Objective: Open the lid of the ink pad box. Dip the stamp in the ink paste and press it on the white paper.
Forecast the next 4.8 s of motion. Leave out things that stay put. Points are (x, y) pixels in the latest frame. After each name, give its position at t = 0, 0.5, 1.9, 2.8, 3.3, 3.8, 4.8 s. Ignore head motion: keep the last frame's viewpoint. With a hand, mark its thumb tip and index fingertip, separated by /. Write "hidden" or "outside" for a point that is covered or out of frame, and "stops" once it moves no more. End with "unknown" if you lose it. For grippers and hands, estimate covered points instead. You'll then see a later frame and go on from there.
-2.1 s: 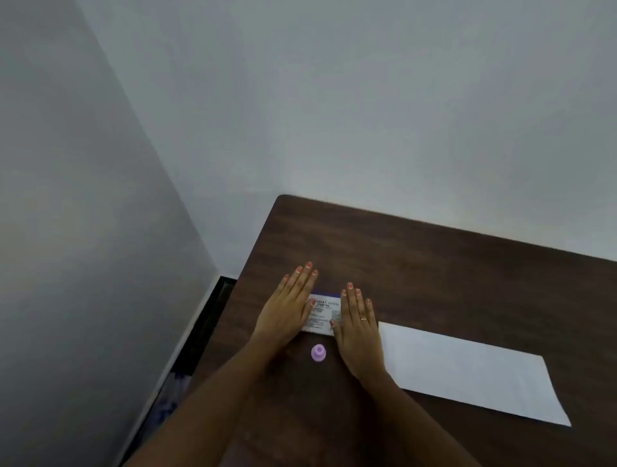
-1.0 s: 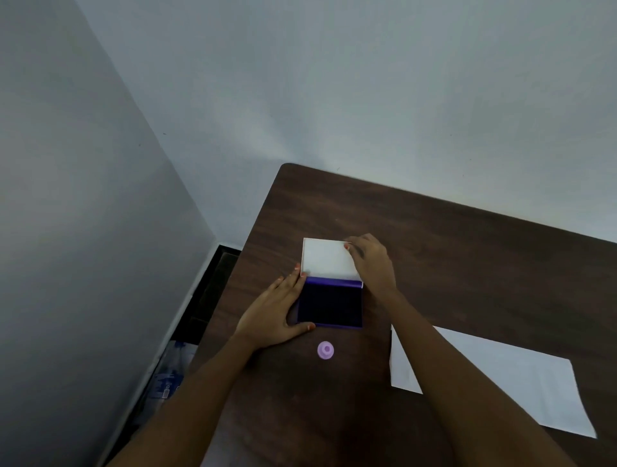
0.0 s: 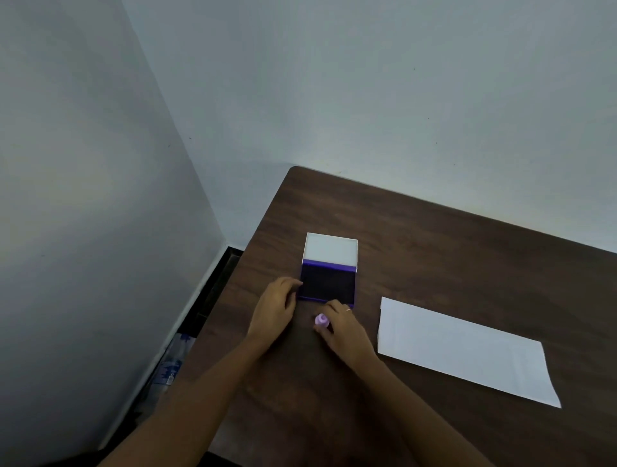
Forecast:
small light purple stamp: (322, 321) (339, 303) (322, 273) (322, 278) (352, 265) (434, 277) (395, 304)
yellow smiley stamp cap: hidden (330, 302) (313, 325) stops
left hand: (293, 293)/(299, 280) (335, 312)/(334, 292) (315, 301)/(299, 261) (314, 304)/(299, 267) (307, 288)/(289, 255) (397, 336)/(401, 308) (419, 393)/(410, 361)
right hand: (314, 322)/(317, 312) (342, 298)/(334, 300) (321, 271)/(323, 267) (318, 279)/(322, 270) (355, 268)/(350, 264) (438, 279)/(433, 275) (391, 301)/(393, 299)

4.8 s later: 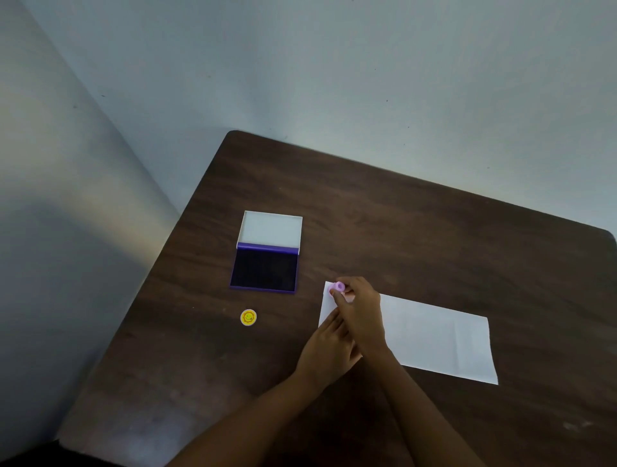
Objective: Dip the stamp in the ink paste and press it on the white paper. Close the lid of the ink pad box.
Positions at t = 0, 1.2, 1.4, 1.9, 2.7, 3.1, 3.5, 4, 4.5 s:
small light purple stamp: (338, 288) (337, 287) (363, 279) (393, 278) (371, 279) (301, 306) (276, 310) (256, 304) (255, 302)
yellow smiley stamp cap: (249, 317) (249, 317) (249, 317) (249, 317) (249, 317) (249, 315) (247, 309) (240, 308) (242, 305)
left hand: (362, 377)/(355, 345) (367, 382)/(357, 347) (369, 346)/(364, 313) (368, 347)/(365, 314) (332, 330)/(332, 305) (255, 320)/(247, 293) (245, 308)/(247, 304) (238, 308)/(246, 302) (244, 308)/(249, 298)
right hand: (334, 286)/(338, 282) (332, 285)/(337, 284) (361, 276)/(366, 273) (396, 279)/(389, 278) (378, 280)/(371, 278) (306, 305)/(300, 299) (277, 310)/(275, 303) (251, 300)/(256, 292) (247, 299)/(255, 291)

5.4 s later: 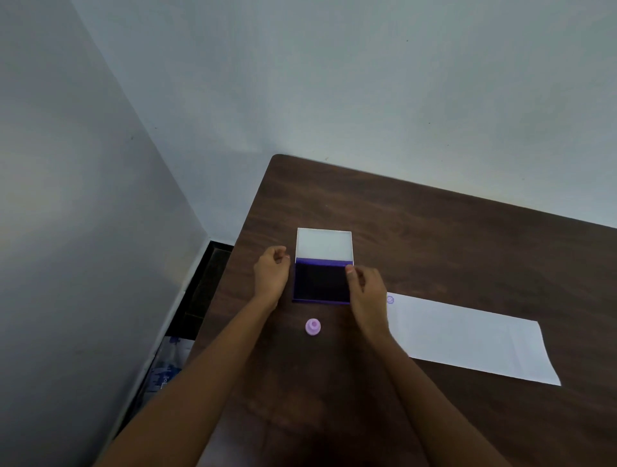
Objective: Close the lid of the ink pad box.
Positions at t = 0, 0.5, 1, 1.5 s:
purple ink pad box with white hinged lid: (324, 263) (325, 262) (327, 266) (326, 281)
left hand: (283, 254)/(282, 246) (300, 233)/(299, 233) (299, 247)/(299, 243) (299, 297)/(297, 281)
right hand: (349, 268)/(348, 268) (338, 245)/(351, 237) (359, 258)/(358, 242) (351, 306)/(348, 288)

